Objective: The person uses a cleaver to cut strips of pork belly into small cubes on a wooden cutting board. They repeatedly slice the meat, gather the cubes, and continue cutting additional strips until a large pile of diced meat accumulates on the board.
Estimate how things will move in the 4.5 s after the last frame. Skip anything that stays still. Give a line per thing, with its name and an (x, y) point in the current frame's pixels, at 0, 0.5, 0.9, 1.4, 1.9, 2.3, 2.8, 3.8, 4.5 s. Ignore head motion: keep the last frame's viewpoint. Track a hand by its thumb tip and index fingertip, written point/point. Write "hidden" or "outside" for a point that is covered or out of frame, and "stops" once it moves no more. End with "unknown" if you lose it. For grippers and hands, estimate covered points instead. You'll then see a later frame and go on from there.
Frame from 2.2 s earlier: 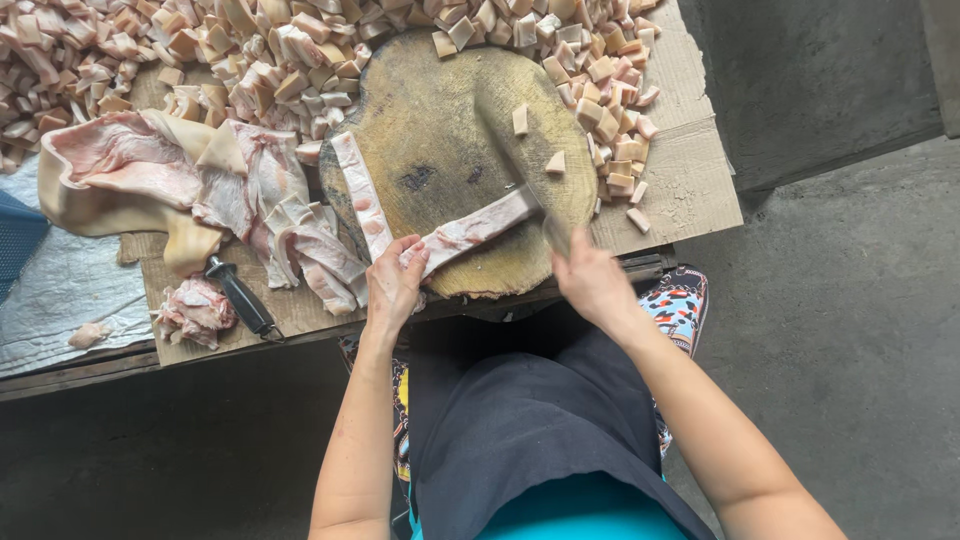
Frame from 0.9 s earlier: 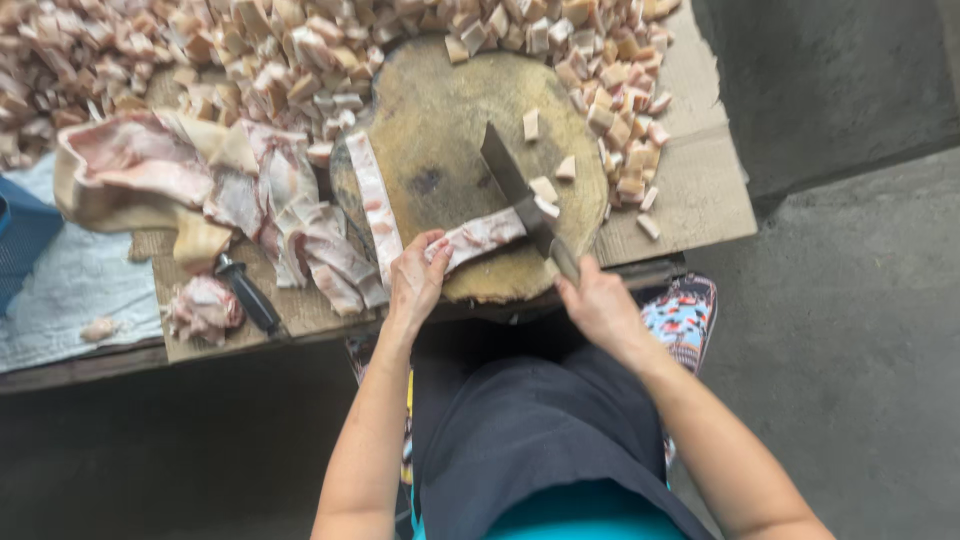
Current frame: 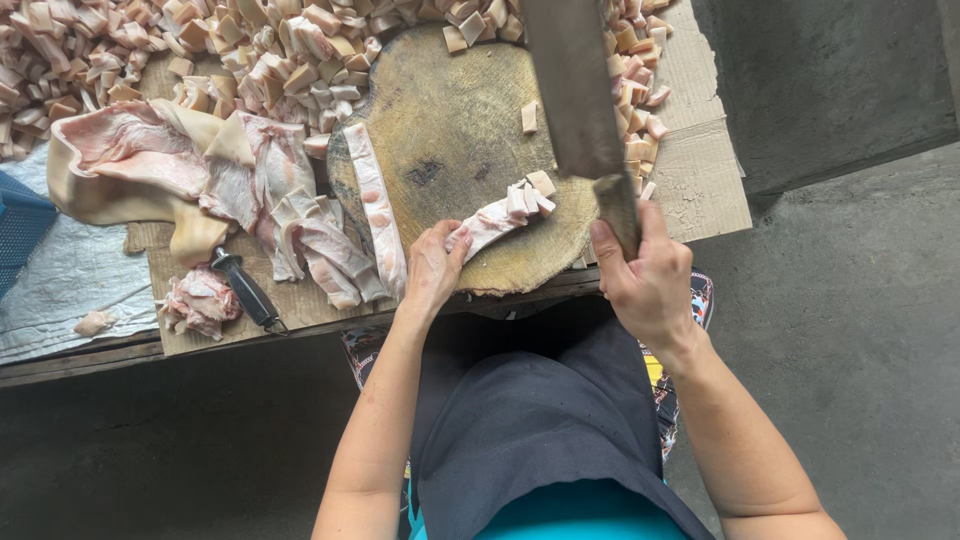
steel cleaver: (585, 120) (534, 208) (475, 162) (517, 128) (521, 210) (594, 105) (530, 152) (494, 218) (565, 144)
pork belly strip: (486, 224) (476, 240) (486, 239) (485, 226) (474, 235) (504, 223) (496, 228) (499, 244) (485, 212)
left hand: (467, 240)/(457, 226) (461, 243)/(458, 233) (473, 245)/(475, 231) (466, 230)/(458, 221) (462, 235)/(457, 227) (488, 224)/(480, 212) (487, 224)/(481, 220) (476, 225)/(466, 214) (479, 215)/(476, 193)
right hand: (597, 234)/(610, 228) (571, 284)/(589, 284) (508, 230)/(530, 218) (561, 234)/(580, 224) (563, 283)/(582, 280) (599, 221)/(614, 213) (570, 246)/(585, 240) (534, 287)/(556, 266) (584, 210)/(585, 220)

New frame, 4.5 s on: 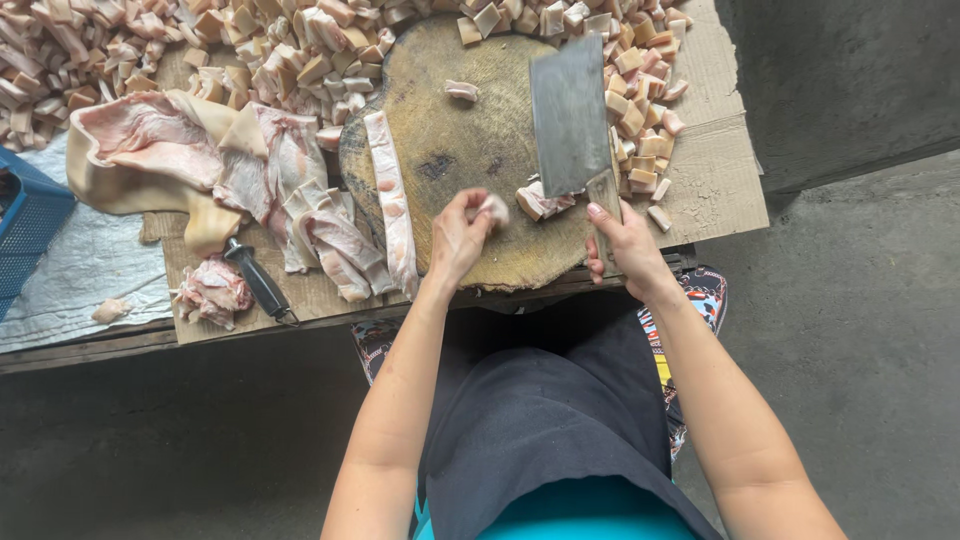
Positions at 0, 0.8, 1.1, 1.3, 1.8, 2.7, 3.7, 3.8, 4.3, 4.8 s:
steel cleaver: (576, 143) (551, 241) (590, 201) (594, 196) (587, 195) (596, 124) (540, 189) (546, 168) (532, 189) (512, 203)
pork belly strip: (391, 197) (384, 193) (361, 215) (369, 226) (500, 244) (486, 245) (485, 236) (500, 226) (472, 241) (480, 242)
bunch of pork cubes: (549, 195) (558, 174) (606, 157) (613, 156) (591, 160) stops
left hand: (488, 213)/(485, 190) (409, 235)/(385, 228) (351, 219)/(353, 221) (372, 191)/(384, 185) (474, 234)/(460, 233) (468, 246)/(457, 243) (484, 233)/(474, 225) (493, 227)/(484, 218) (457, 262)/(439, 245) (455, 248)/(446, 240)
right hand: (594, 210)/(594, 220) (603, 305)/(623, 296) (613, 272)/(635, 275) (614, 273)/(635, 279) (611, 267)/(628, 274) (598, 246)/(615, 238) (569, 262)/(588, 259) (577, 251)/(594, 250) (561, 262)/(583, 257) (543, 271)/(568, 256)

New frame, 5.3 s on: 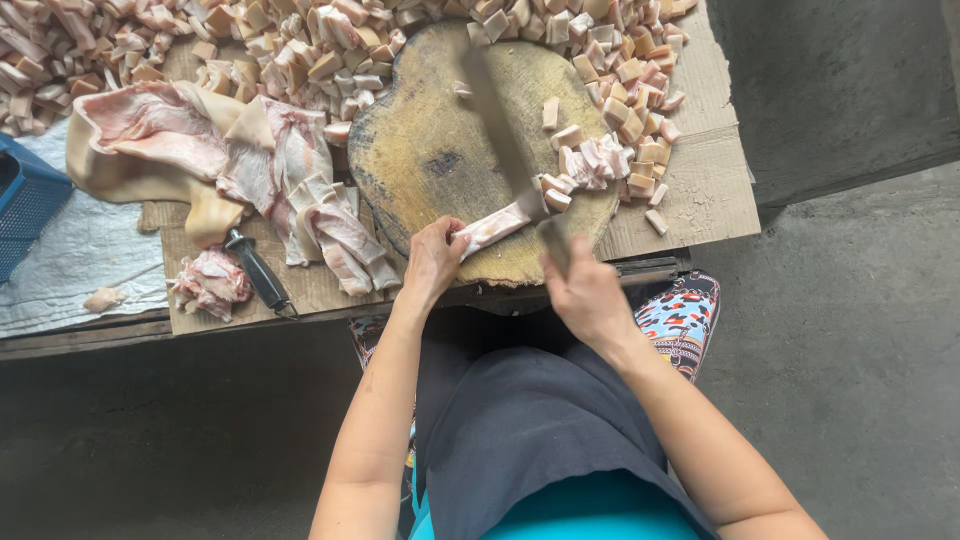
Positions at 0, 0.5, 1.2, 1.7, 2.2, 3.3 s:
steel cleaver: (510, 153) (581, 126) (544, 135) (533, 119) (491, 197) (678, 108)
bunch of pork cubes: (593, 162) (593, 162) (593, 162) (593, 162) (593, 162) (633, 60)
left hand: (467, 235)/(460, 228) (480, 231)/(470, 223) (482, 229)/(474, 221) (476, 222)/(461, 207) (491, 238)/(474, 214) (629, 106)/(628, 39)
right hand: (545, 258)/(566, 245) (579, 250)/(597, 242) (554, 257)/(578, 250) (563, 247)/(580, 235) (533, 272)/(550, 265) (661, 185)/(670, 197)

